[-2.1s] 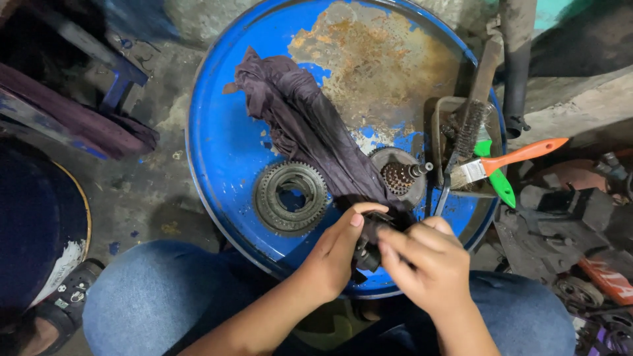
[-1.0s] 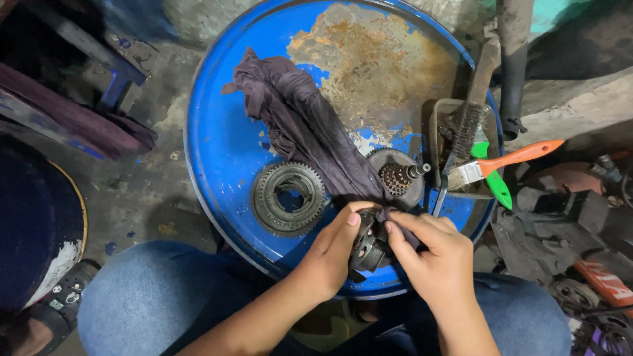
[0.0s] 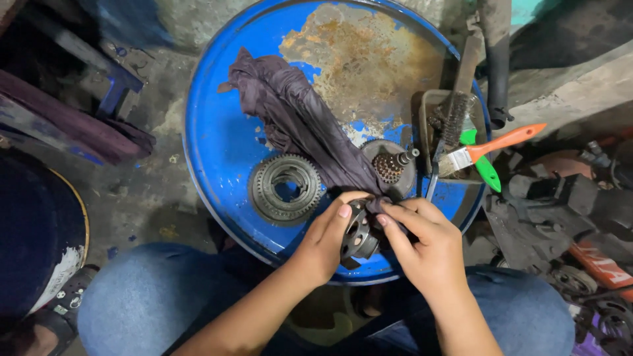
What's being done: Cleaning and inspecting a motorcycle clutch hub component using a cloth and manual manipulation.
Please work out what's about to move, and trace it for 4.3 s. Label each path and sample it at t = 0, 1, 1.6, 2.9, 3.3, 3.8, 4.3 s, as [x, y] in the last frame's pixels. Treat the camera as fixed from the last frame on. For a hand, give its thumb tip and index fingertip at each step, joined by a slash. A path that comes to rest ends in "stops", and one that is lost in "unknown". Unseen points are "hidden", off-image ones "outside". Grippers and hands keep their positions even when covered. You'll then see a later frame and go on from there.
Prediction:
round metal clutch hub with holes: [360, 231] [361, 237] [367, 231] [355, 223] [356, 218] stops
dark purple cloth rag: [308, 132] [310, 132] [324, 126] [306, 126] stops
left hand: [348, 205]/[374, 200] [351, 211]/[375, 204] [353, 201]/[377, 201] [331, 190]/[373, 193] [334, 193]/[373, 187] [340, 195]/[375, 189] [342, 200]/[374, 188]
right hand: [384, 219]/[382, 206] [384, 226]/[382, 211] [392, 218]/[384, 205] [408, 213]/[409, 206] [409, 221]/[406, 215] [396, 221]/[399, 218] [393, 228]/[400, 238]

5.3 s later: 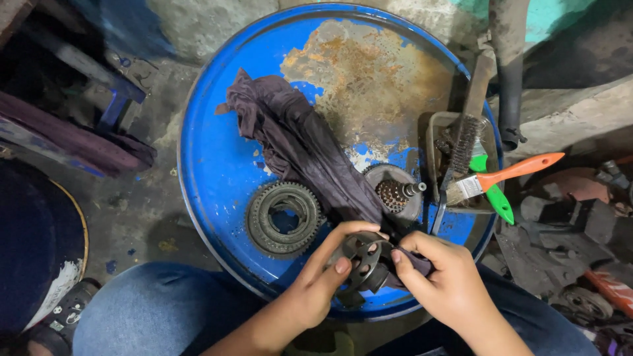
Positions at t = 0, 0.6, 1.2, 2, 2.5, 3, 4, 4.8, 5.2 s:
round metal clutch hub with holes: [361, 264] [354, 257] [356, 253] [353, 254] [353, 253] [354, 258] [357, 263] stops
left hand: [348, 258]/[380, 231] [329, 249]/[363, 219] [338, 256]/[361, 214] [331, 248]/[358, 215] [330, 247]/[357, 214] [334, 250]/[363, 221] [335, 253]/[369, 224] [344, 254]/[379, 231] [335, 242]/[373, 227]
right hand: [396, 254]/[405, 269] [392, 257]/[399, 268] [375, 269]/[375, 242] [369, 282]/[373, 251] [362, 289]/[366, 258] [368, 285]/[372, 261] [365, 293]/[377, 260] [355, 299]/[369, 249] [361, 290]/[378, 253]

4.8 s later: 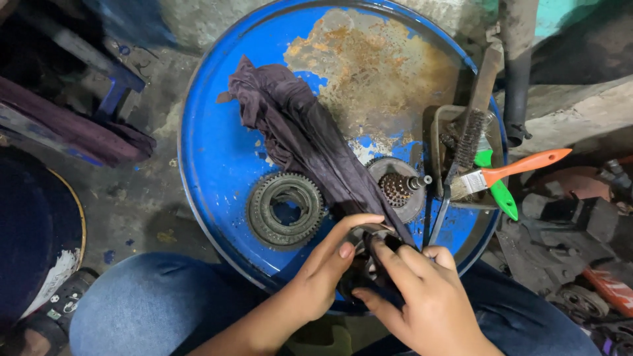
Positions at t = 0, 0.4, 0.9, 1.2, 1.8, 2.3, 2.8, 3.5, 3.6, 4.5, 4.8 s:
left hand: [350, 244]/[384, 222] [340, 233]/[378, 218] [348, 235]/[385, 227] [353, 239]/[388, 231] [357, 240]/[389, 231] [345, 232]/[386, 229] [344, 229]/[385, 229] [343, 229]/[386, 228] [337, 225]/[379, 223] [330, 223]/[373, 219] [329, 224]/[371, 217]
right hand: [357, 291]/[372, 241] [363, 282]/[381, 245] [353, 293]/[365, 255] [356, 292]/[367, 256] [359, 288]/[374, 244] [345, 311]/[355, 271] [344, 302]/[357, 267] [344, 305]/[355, 267] [342, 312]/[355, 276] [343, 310]/[356, 276] [343, 305]/[354, 276]

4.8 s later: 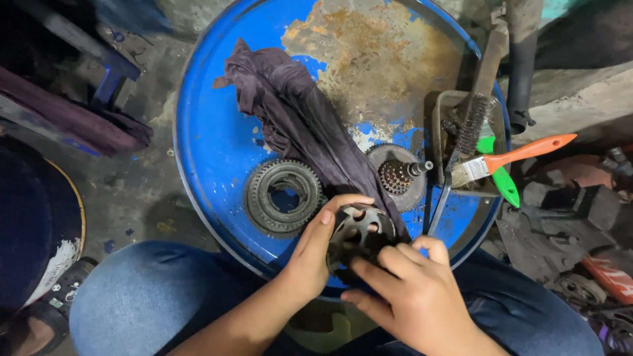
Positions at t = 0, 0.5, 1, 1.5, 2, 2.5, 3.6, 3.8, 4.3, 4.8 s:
left hand: [327, 211]/[370, 204] [323, 209]/[368, 201] [322, 212]/[367, 202] [327, 220]/[373, 207] [326, 218]/[370, 204] [332, 222]/[373, 207] stops
right hand: [342, 293]/[353, 264] [348, 287]/[361, 258] [348, 296]/[363, 264] [367, 270]/[383, 245] [361, 273]/[373, 247] [367, 266]/[382, 248] [364, 267]/[382, 232] [362, 276]/[376, 240] [366, 268]/[385, 233] [362, 273]/[377, 236]

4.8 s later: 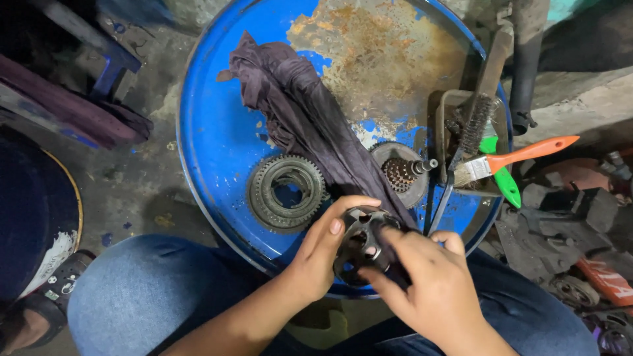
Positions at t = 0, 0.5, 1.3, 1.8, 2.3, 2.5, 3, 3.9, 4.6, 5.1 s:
left hand: [337, 221]/[378, 207] [336, 222]/[377, 208] [337, 222]/[379, 208] [337, 220]/[376, 205] [344, 226]/[382, 211] [351, 231]/[384, 211] [350, 230]/[383, 210] [348, 228]/[380, 211] [350, 242]/[384, 216] [359, 241]/[387, 214]
right hand: [363, 271]/[380, 235] [362, 271]/[374, 238] [371, 272]/[378, 240] [361, 281]/[370, 248] [353, 295]/[358, 258] [357, 289]/[366, 247] [355, 287]/[364, 247] [351, 302]/[356, 257] [350, 296]/[356, 254] [351, 290]/[362, 242]

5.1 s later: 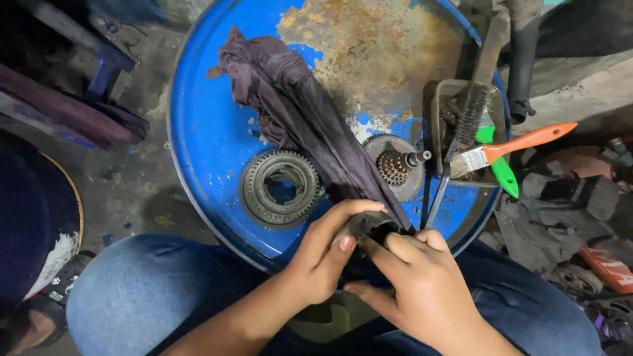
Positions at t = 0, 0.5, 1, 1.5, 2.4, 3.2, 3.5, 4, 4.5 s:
round metal clutch hub with holes: [370, 244] [367, 243] [363, 242] [361, 242] [362, 243] [365, 240] [361, 242] [364, 237] [360, 236]
left hand: [351, 237]/[381, 209] [347, 233]/[380, 211] [340, 234]/[375, 208] [338, 235]/[371, 206] [345, 237]/[376, 210] [346, 236]/[377, 209] [343, 238]/[374, 211] [343, 227]/[374, 203] [340, 224]/[372, 204]
right hand: [347, 286]/[358, 237] [347, 298]/[350, 245] [345, 296]/[350, 244] [349, 280]/[358, 238] [347, 294]/[348, 248] [347, 290]/[352, 247] [346, 293]/[354, 262] [355, 281]/[357, 240] [345, 286]/[347, 239]

